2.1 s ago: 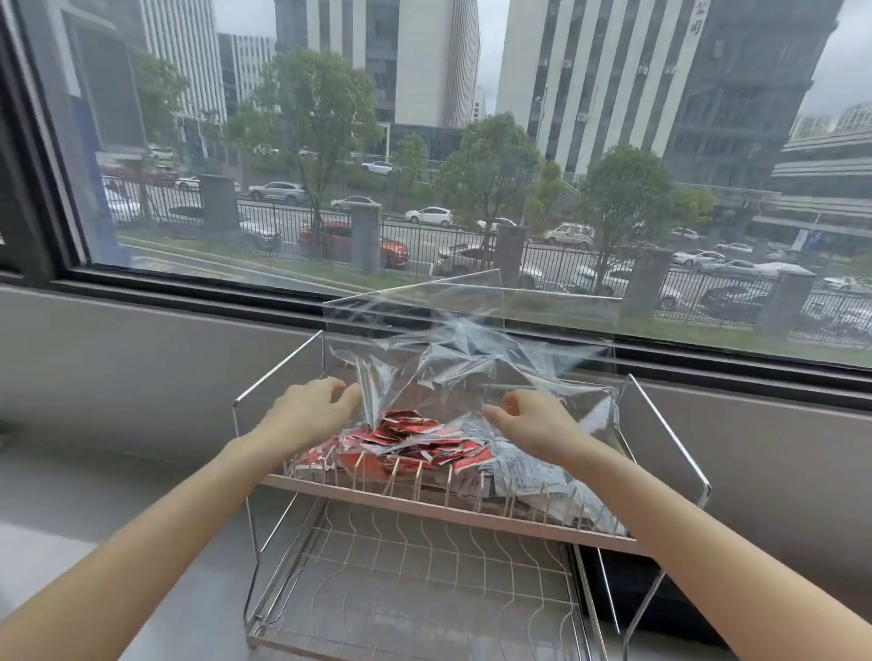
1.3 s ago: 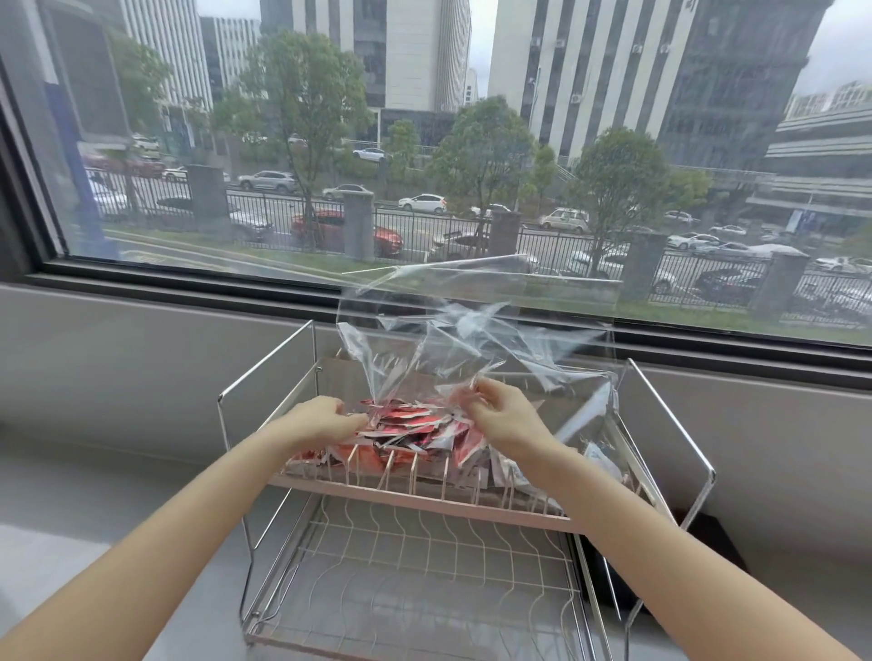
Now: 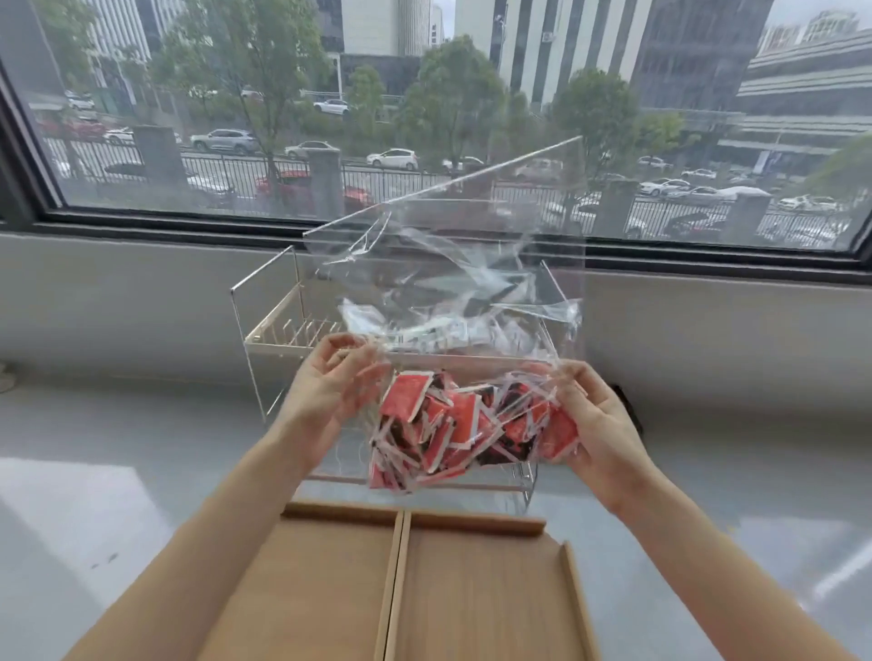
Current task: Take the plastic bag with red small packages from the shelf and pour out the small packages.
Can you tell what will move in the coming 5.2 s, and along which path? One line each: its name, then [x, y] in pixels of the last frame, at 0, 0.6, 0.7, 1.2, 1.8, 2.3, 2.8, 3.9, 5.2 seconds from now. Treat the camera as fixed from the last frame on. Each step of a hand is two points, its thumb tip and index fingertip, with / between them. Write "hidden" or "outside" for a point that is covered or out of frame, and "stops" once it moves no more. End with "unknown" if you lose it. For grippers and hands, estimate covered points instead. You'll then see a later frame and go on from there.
clear plastic bag (for red packets): [461, 341] [450, 541] [451, 536] [455, 538] [446, 553] [447, 556] [444, 540] [454, 533] [454, 492]
pile of small red packets: [463, 425] [426, 615] [427, 615] [427, 627] [418, 634] [417, 639] [420, 636] [439, 639] [432, 607]
left hand: [375, 357]/[364, 348] [378, 523]/[377, 483] [374, 502]/[376, 472] [359, 451]/[362, 454] [385, 470]/[393, 466] [400, 478]/[408, 449] [368, 468]/[377, 468] [363, 453]/[377, 456] [350, 417]/[364, 415]
right hand: [551, 381]/[544, 390] [548, 568]/[530, 517] [548, 549]/[537, 508] [605, 441]/[597, 405] [396, 448]/[387, 475] [403, 467]/[404, 484] [446, 437]/[437, 457] [551, 439]/[548, 454] [499, 586]/[510, 541]

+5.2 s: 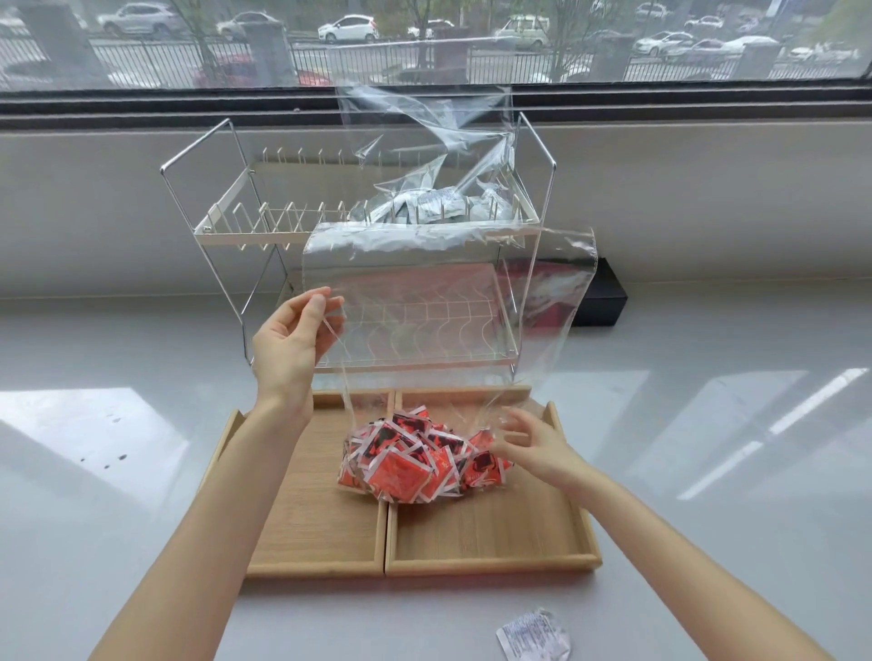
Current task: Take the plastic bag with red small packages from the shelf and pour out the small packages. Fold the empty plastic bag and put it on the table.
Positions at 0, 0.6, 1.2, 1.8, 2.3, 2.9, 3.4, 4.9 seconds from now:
clear plastic bag (for red packets): [436, 361] [437, 373] [427, 376] [487, 466] [490, 487] [489, 448] [484, 377] [436, 459]
pile of small red packets: [420, 458] [427, 463] [443, 470] [484, 504] [486, 496] [481, 449] [490, 476] [490, 476]
left hand: [319, 296]/[333, 292] [396, 451]/[372, 404] [397, 444]/[383, 441] [414, 548]/[410, 508] [391, 504]/[401, 501] [352, 408]/[376, 413] [294, 274]/[329, 284] [349, 521]/[330, 489]
right hand: [486, 442]/[496, 406] [475, 454]/[490, 436] [505, 461]/[501, 465] [570, 523]/[566, 482] [590, 482]/[577, 489] [635, 384]/[615, 391] [670, 237]/[647, 244] [539, 505]/[541, 481]

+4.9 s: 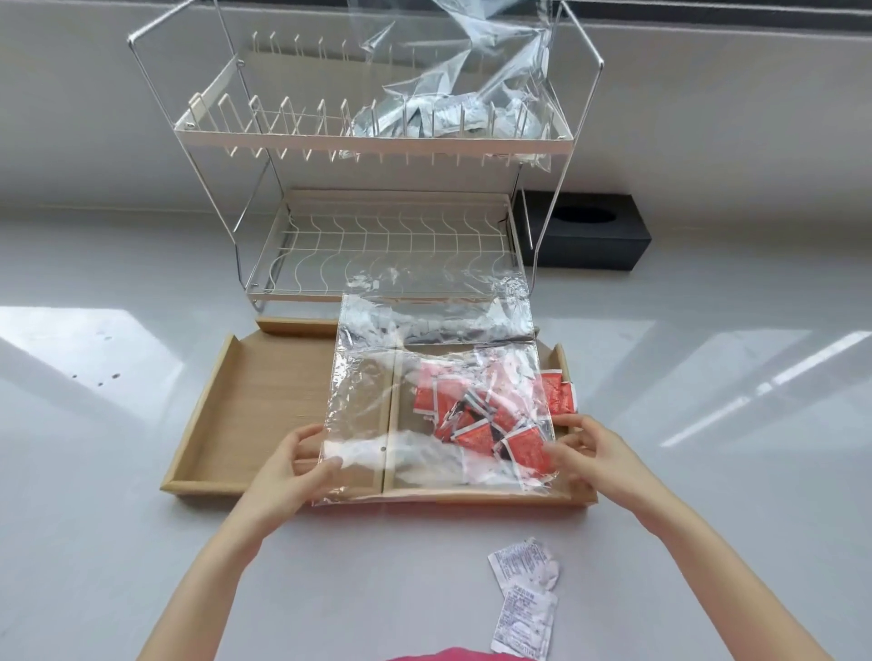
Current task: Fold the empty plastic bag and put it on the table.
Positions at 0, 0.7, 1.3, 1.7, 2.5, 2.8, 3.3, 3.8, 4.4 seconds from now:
clear plastic bag (for red packets): [439, 395] [439, 384] [451, 398] [454, 357] [657, 295] [656, 323] [627, 330] [621, 325] [621, 325]
left hand: [348, 450]/[329, 418] [342, 330]/[327, 320] [339, 350]/[353, 322] [321, 297]/[332, 297] [544, 237]/[558, 231] [569, 269]/[569, 263] [564, 276]/[553, 249] [587, 284]/[579, 256] [590, 228]/[581, 188]
right hand: [541, 445]/[545, 422] [532, 338]/[533, 328] [549, 322]/[551, 296] [595, 280]/[592, 282] [790, 214]/[793, 223] [754, 254]/[740, 253] [689, 278]/[688, 277] [672, 264]/[667, 247] [642, 219]/[631, 176]

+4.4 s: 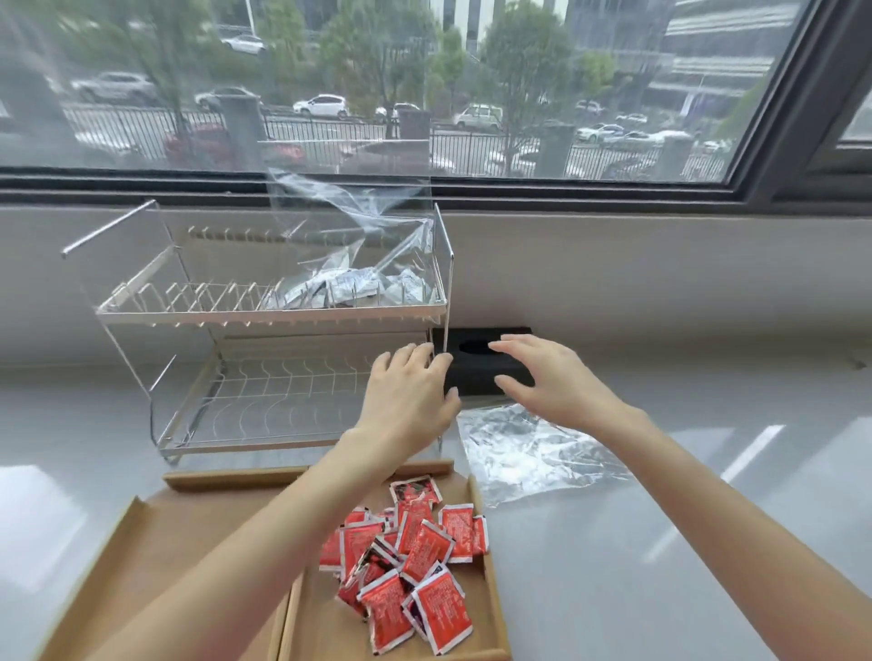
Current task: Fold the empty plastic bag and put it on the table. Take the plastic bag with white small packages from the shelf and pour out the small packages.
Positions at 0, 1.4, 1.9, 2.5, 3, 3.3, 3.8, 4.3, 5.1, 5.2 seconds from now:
clear plastic bag (for white packets): [354, 238] [357, 240] [330, 148] [312, 240] [321, 431] [322, 466] [301, 485] [301, 490] [290, 521] [286, 519]
pile of small white packets: [352, 289] [352, 291] [328, 225] [309, 349] [313, 538] [309, 559] [282, 588] [268, 589] [265, 593] [262, 596]
left hand: [456, 380]/[450, 345] [315, 261]/[277, 251] [274, 176]/[270, 179] [218, 291]/[221, 293] [225, 489]/[236, 491] [226, 503]/[233, 494] [172, 411]/[178, 418] [226, 443]/[244, 431] [246, 470]/[228, 461] [243, 472]/[225, 478]
right hand: [496, 371]/[486, 335] [379, 263]/[409, 237] [374, 185]/[395, 155] [376, 282]/[419, 249] [395, 477]/[401, 476] [408, 481]/[416, 496] [448, 368]/[421, 391] [262, 370]/[268, 385] [231, 461]/[219, 464] [233, 446]/[219, 444]

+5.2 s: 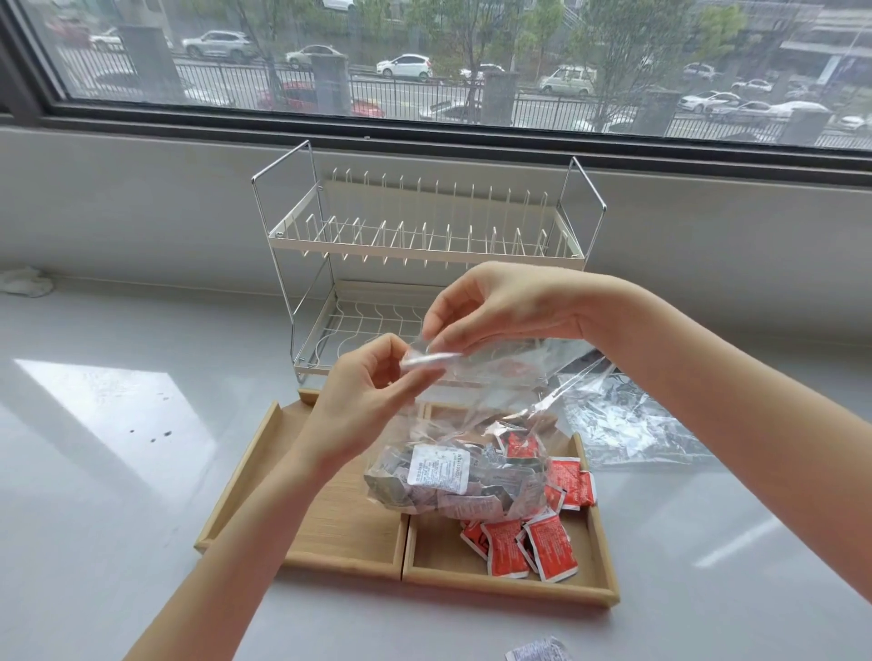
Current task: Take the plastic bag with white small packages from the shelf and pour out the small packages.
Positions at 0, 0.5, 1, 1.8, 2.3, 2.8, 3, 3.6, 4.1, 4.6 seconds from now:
clear plastic bag (for white packets): [470, 423] [472, 398] [469, 396] [469, 389] [473, 387] [477, 382] [478, 380] [466, 362] [460, 371] [445, 352]
pile of small white packets: [454, 481] [454, 481] [455, 481] [456, 484] [462, 480] [465, 480] [465, 482] [460, 469] [451, 486] [437, 473]
left hand: [442, 374]/[418, 380] [420, 353]/[406, 356] [390, 339]/[401, 337] [377, 327]/[387, 329] [371, 320]/[385, 322] [367, 317]/[381, 318] [364, 317]/[378, 316] [370, 297]/[373, 289] [419, 480]/[396, 442] [390, 449]/[385, 442]
right hand: [431, 352]/[424, 347] [452, 281]/[432, 299] [496, 260]/[486, 270] [494, 281]/[486, 322] [553, 269]/[537, 308] [590, 248]/[595, 269] [592, 220]/[587, 242] [549, 433]/[538, 406] [530, 471]/[523, 445] [523, 450]/[513, 435]

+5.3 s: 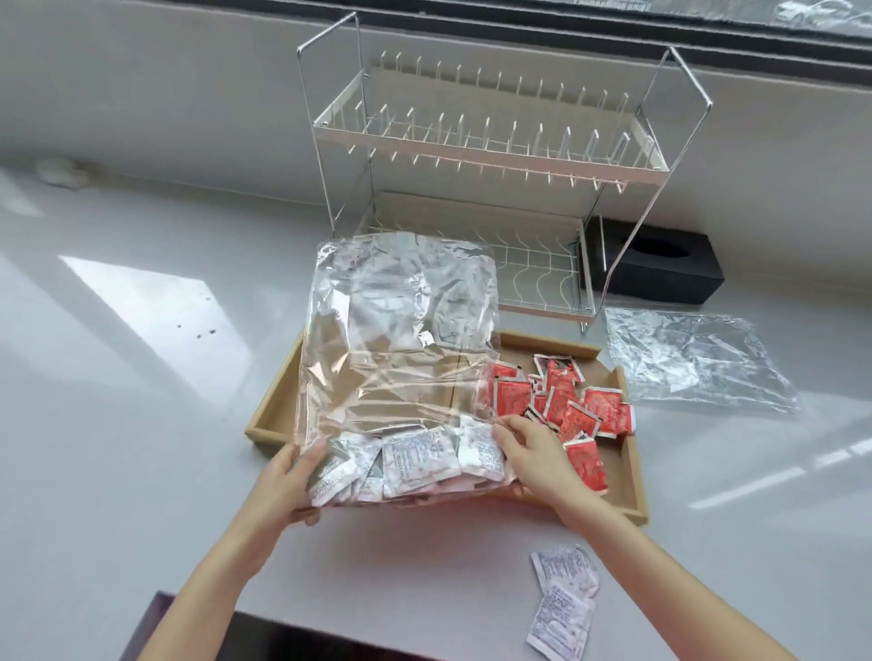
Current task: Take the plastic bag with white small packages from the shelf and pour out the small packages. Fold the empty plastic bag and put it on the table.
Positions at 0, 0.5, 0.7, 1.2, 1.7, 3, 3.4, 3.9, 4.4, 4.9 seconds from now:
clear plastic bag (for white packets): [405, 371] [392, 405] [385, 404] [379, 394] [387, 312] [424, 235] [463, 332] [459, 405] [467, 393] [488, 411]
pile of small white packets: [409, 463] [392, 459] [390, 453] [377, 408] [388, 395] [392, 404] stops
left hand: [328, 443]/[338, 459] [300, 466]/[312, 447] [292, 456]/[289, 435] [263, 407]/[285, 384] [213, 264]/[234, 241] [257, 238]/[273, 181] [331, 348]/[336, 325] [357, 415]/[374, 401] [368, 385]/[375, 370] [368, 341]/[376, 343]
right hand: [493, 428]/[488, 445] [494, 429]/[495, 461] [491, 422]/[497, 454] [507, 353]/[477, 349] [530, 201]/[505, 182] [578, 192]/[565, 162] [597, 363]/[581, 322] [574, 391]/[563, 381] [559, 369]/[563, 321] [590, 369]/[589, 326]

